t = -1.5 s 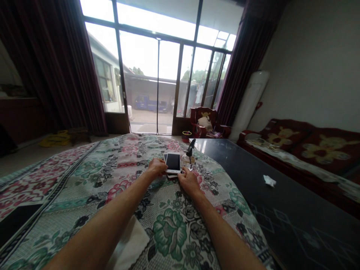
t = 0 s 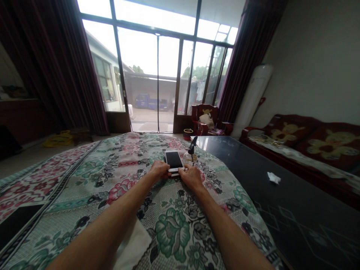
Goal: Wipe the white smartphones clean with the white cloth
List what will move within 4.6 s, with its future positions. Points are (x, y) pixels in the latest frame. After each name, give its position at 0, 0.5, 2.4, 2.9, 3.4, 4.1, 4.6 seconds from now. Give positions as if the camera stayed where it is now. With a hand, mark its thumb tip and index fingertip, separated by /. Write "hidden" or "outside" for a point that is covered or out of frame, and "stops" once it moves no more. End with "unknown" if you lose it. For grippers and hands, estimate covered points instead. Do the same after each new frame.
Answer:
small white smartphone: (12, 226) (12, 226) (28, 219) (46, 207) (97, 200) (124, 189) (120, 193)
left hand: (171, 168)/(170, 169) (173, 170)/(172, 172) (26, 235)/(19, 215) (50, 216)/(47, 200) (105, 204)/(99, 191) (134, 194)/(124, 181) (118, 209)/(123, 184)

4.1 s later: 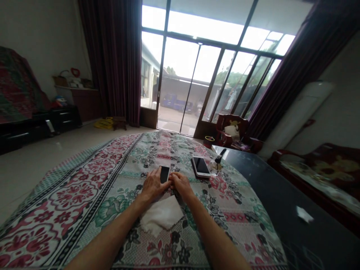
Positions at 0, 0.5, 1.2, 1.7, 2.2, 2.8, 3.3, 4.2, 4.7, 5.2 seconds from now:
white cloth: (162, 214) (162, 214) (162, 214) (162, 214) (160, 217) (158, 213) (158, 213) (171, 184) (167, 170) (167, 178)
left hand: (171, 181)/(164, 170) (161, 188)/(165, 172) (160, 188)/(161, 170) (155, 187)/(160, 173) (155, 187)/(160, 174) (155, 187)/(159, 173) (155, 187)/(160, 174) (154, 183)/(158, 176) stops
right hand: (171, 176)/(169, 175) (171, 176)/(169, 177) (172, 179)/(168, 178) (163, 200)/(158, 202) (164, 204)/(160, 208) (162, 201)/(160, 205) (165, 206)/(162, 207) (162, 186)/(156, 180) (163, 170)/(157, 167) (163, 181)/(158, 176)

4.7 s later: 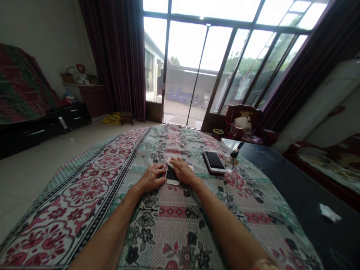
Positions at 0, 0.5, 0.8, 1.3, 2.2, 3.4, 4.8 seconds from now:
small white smartphone: (172, 173) (173, 172) (173, 170) (173, 168) (174, 165) stops
white cloth: (178, 165) (178, 174) (181, 180) (181, 162) (181, 176) (182, 175) (181, 172)
right hand: (174, 166)/(167, 162) (175, 177)/(168, 172) (177, 183)/(169, 178) (176, 162)/(171, 159) (177, 178)/(170, 175) (178, 178)/(171, 174) (178, 174)/(171, 171)

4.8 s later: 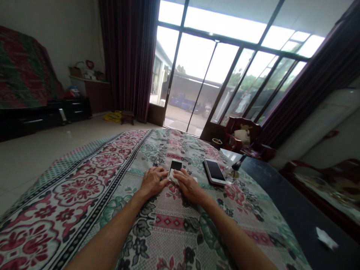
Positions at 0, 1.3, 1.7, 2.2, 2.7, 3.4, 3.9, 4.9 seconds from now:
white cloth: (181, 179) (181, 184) (181, 166) (181, 173) (180, 179) (181, 177) (182, 174) (181, 172)
left hand: (168, 180)/(170, 174) (167, 180)/(170, 174) (169, 180)/(171, 174) (168, 179)/(168, 175) (168, 180)/(169, 173) (171, 181)/(169, 174) (177, 181)/(175, 172) (173, 180)/(176, 171)
right hand: (178, 181)/(171, 176) (180, 187)/(172, 182) (180, 166)/(173, 163) (174, 173)/(168, 169) (183, 182)/(172, 179) (183, 181)/(176, 175) (184, 176)/(178, 173) (182, 173)/(175, 172)

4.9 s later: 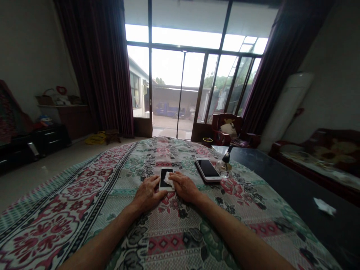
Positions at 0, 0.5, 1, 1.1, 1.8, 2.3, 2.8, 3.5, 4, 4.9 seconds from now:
white cloth: (172, 179) (170, 174) (174, 192) (173, 188) (166, 173) (169, 187) (169, 184) (169, 180) (168, 178) (168, 184)
left hand: (165, 190)/(167, 180) (165, 190)/(166, 180) (166, 191)/(166, 181) (166, 191)/(167, 180) (166, 191)/(166, 181) (161, 191)/(166, 184) (161, 190)/(165, 186) (160, 190)/(165, 187) (161, 190)/(165, 183) (162, 191)/(165, 184)
right hand: (173, 180)/(165, 181) (172, 174)/(165, 174) (177, 192)/(167, 192) (176, 188)/(167, 189) (169, 173)/(162, 171) (173, 186)/(164, 188) unknown

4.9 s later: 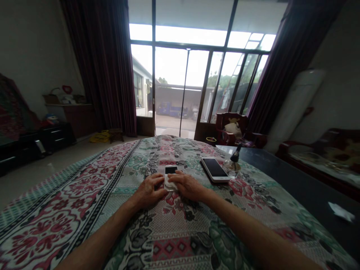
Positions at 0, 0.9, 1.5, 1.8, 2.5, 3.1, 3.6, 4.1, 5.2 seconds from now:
small white smartphone: (171, 176) (172, 177) (173, 179) (172, 178) (172, 177) (172, 178) (174, 186) (173, 182) (170, 186)
white cloth: (173, 184) (177, 193) (174, 170) (176, 174) (176, 189) (175, 169) (178, 176) (170, 191) (176, 181)
left hand: (166, 191)/(170, 184) (166, 190)/(171, 183) (167, 190)/(171, 183) (166, 189)/(171, 182) (166, 191)/(170, 180) (166, 190)/(171, 181) (164, 197)/(171, 185) (164, 199)/(170, 185) (160, 187)/(164, 183)
right hand: (176, 182)/(166, 184) (181, 192)/(170, 191) (177, 170)/(169, 171) (178, 174)/(170, 174) (180, 189)/(169, 188) (176, 169)/(169, 170) (181, 175)/(174, 174) (174, 189)/(165, 189) (176, 183)/(171, 183)

